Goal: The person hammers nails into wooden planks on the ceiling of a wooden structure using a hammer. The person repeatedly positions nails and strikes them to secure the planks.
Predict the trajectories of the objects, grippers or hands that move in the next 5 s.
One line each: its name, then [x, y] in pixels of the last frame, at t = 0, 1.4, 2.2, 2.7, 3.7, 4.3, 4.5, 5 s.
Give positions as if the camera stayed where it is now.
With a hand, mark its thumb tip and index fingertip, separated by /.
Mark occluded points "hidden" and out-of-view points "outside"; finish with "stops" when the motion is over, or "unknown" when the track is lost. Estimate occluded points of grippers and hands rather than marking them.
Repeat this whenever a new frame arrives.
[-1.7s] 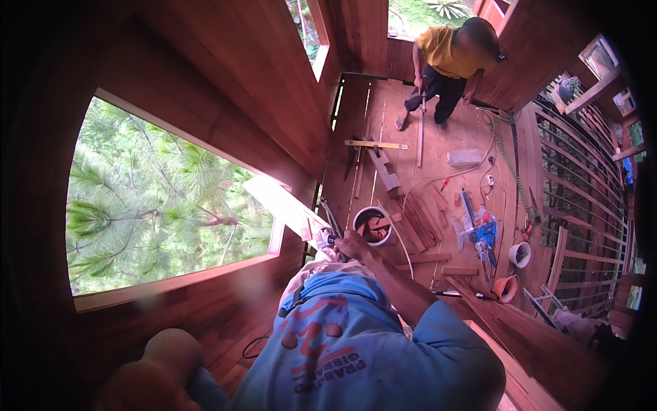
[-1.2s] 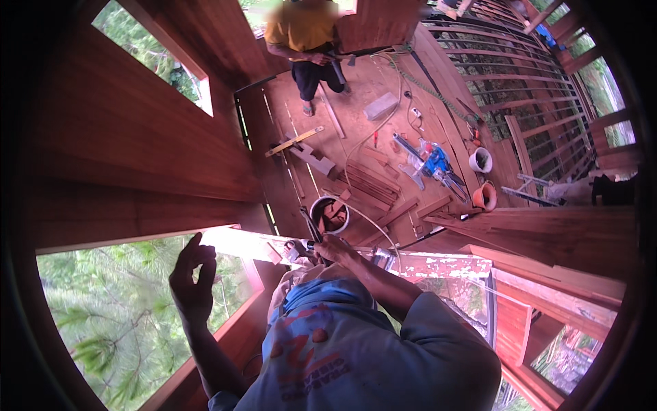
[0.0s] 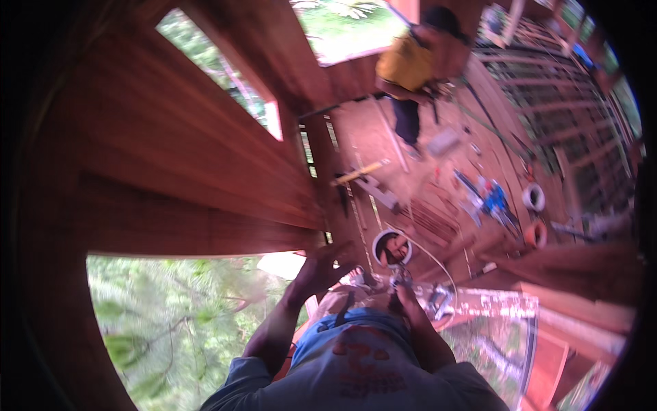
left hand: [353, 265]/[353, 243] [95, 356]/[88, 342] [102, 348]/[96, 338] outside outside unknown
right hand: [397, 284]/[394, 291] [406, 265]/[404, 272] [413, 261]/[413, 264] [430, 270]/[431, 272] [423, 263]/[425, 262] [419, 282]/[421, 283] [418, 286]/[421, 287] [409, 281]/[413, 287]

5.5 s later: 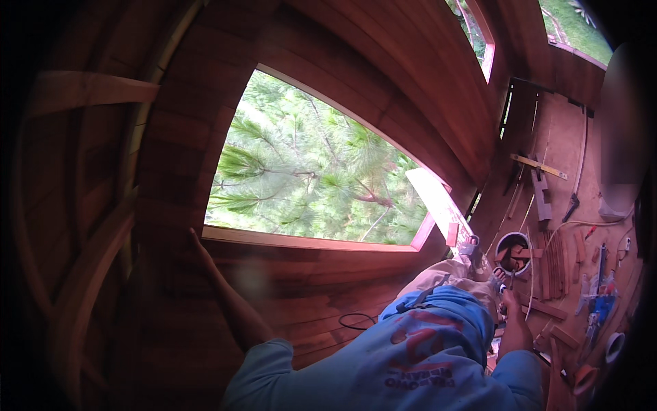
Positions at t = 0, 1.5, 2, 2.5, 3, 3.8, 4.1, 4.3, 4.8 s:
dark metal pincers: hidden [518, 272] [512, 327] [528, 293] [533, 237] [543, 228] [554, 227] stops
claw hammer: hidden [494, 148] [457, 157] [424, 157] [409, 193] [447, 200] hidden hidden hidden
green-handled chisel: hidden [516, 152] [483, 165] [463, 168] [435, 246] [446, 268] [447, 272] [443, 273] [445, 277]
left hand: [190, 229]/[184, 244] [475, 233]/[479, 219] [489, 146]/[490, 153] [452, 142]/[462, 147] [423, 207]/[428, 214] [457, 231]/[459, 223] [458, 235]/[463, 232] [455, 236]/[462, 238] [458, 239]/[465, 249]
right hand: [506, 292]/[502, 300] [505, 281]/[498, 290] [496, 328]/[496, 331] [515, 303]/[508, 308] [523, 248]/[520, 251] [530, 238]/[527, 248] [540, 234]/[536, 245] [534, 240]/[530, 248] [537, 241]/[534, 244]

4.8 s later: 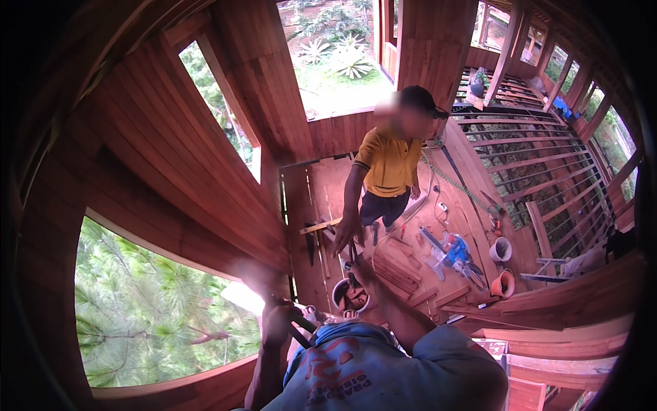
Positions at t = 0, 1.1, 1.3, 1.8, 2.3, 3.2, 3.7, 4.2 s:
claw hammer: hidden [251, 264] [248, 265] [259, 265] [329, 247] [328, 272] [368, 255] [396, 295]
green-handled chisel: [296, 333] [301, 320] [302, 322] [303, 325] [299, 294] [292, 231] [205, 232] [147, 170]
left hand: [285, 305]/[296, 307] [281, 286]/[286, 288] [282, 290]/[285, 291] [282, 291]/[284, 285] [334, 271]/[341, 275] [283, 228]/[301, 230] [199, 219]/[204, 214] [134, 156]/[138, 156]
right hand: [349, 267]/[349, 270] [303, 304]/[290, 315] [303, 306]/[291, 316] [300, 318]/[286, 308] [324, 303]/[316, 287] [328, 313]/[329, 295] [364, 291]/[365, 294] [389, 315]/[384, 315]

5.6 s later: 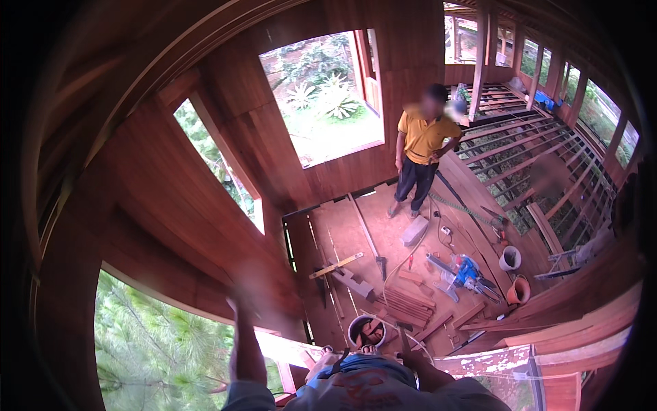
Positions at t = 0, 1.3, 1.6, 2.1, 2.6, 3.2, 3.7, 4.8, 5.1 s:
claw hammer: [403, 339] [400, 329] [392, 319] [373, 302] [385, 312] [384, 315] [379, 315] [384, 329] [393, 336]
green-handled chisel: hidden hidden hidden [360, 303] [365, 320] [365, 322] [360, 330] [309, 314] [321, 316]
left hand: [246, 278]/[250, 283] [336, 348]/[334, 346] [338, 321]/[340, 321] [367, 324]/[362, 317] [372, 333]/[369, 326] [372, 341]/[368, 330] [360, 345]/[357, 330] [308, 305]/[308, 300] [319, 303]/[322, 303]
right hand: [402, 369]/[403, 361] [394, 352]/[403, 348] [383, 331]/[393, 328] [363, 321]/[362, 323] [367, 320]/[361, 326] [368, 322]/[364, 327] [365, 319]/[359, 326] [376, 335]/[376, 339] [391, 343]/[394, 346]

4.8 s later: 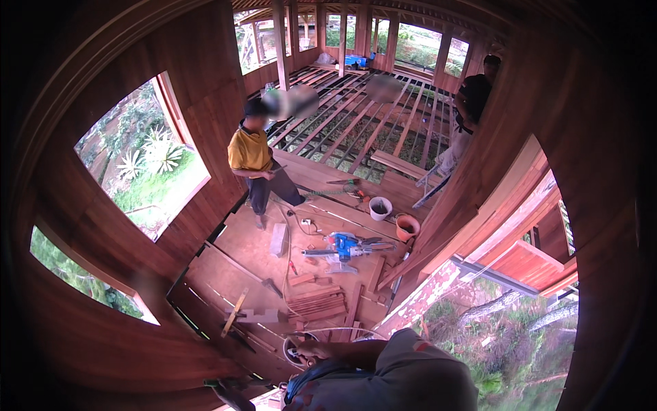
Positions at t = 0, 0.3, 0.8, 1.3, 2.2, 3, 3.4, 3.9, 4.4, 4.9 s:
claw hammer: [298, 347] [312, 346] [317, 346] [317, 348] hidden hidden hidden [330, 352] [323, 366] [316, 371]
green-handled chisel: [228, 383] [238, 377] [251, 379] [252, 381] [258, 385] [259, 402] outside outside outside hidden
left hand: [220, 378]/[216, 373] [227, 369]/[229, 367] [248, 371]/[241, 367] [254, 373]/[245, 368] [260, 380]/[261, 379] [259, 397]/[262, 396] outside outside outside unknown
right hand: [297, 357]/[301, 359] [316, 352]/[321, 351] [328, 355]/[326, 355] [328, 355]/[326, 353] [342, 349]/[342, 348] [333, 352]/[335, 351] [337, 353]/[340, 352] [335, 362]/[341, 357] [330, 374]/[332, 374] [322, 379]/[327, 379]

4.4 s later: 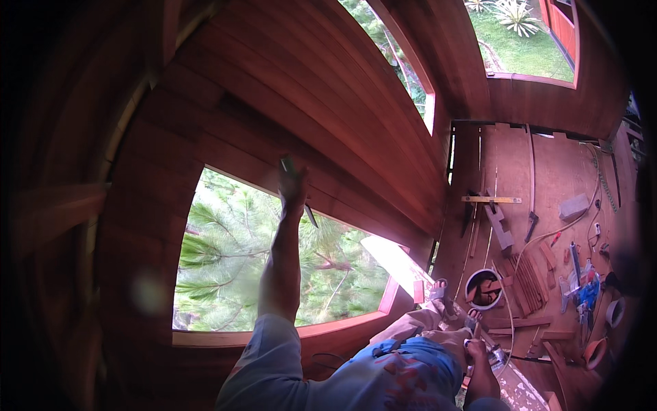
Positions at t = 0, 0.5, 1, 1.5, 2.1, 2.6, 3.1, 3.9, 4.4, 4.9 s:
claw hammer: [476, 333] [470, 325] [455, 314] [445, 304] [442, 291] [452, 287] [447, 290] [461, 296] [472, 305] [480, 318]
green-handled chisel: [296, 185] [237, 210] [243, 206] [247, 206] [248, 206] [249, 207] [250, 208] [248, 202] stops
left hand: [305, 168]/[298, 170] [243, 183]/[227, 183] [240, 183]/[233, 186] [246, 194]/[242, 197] [247, 196]/[244, 200] [247, 196]/[243, 199] [247, 195]/[244, 198] [248, 182]/[242, 183] [248, 174]/[234, 170] [251, 170]/[237, 167]
right hand: [468, 343]/[467, 343] [461, 335]/[461, 338] [446, 325]/[446, 327] [439, 313]/[441, 316] [441, 309]/[443, 313] [443, 301]/[444, 305] [441, 299]/[442, 302] [451, 307]/[450, 310] [462, 312]/[460, 313] [473, 330]/[470, 329]

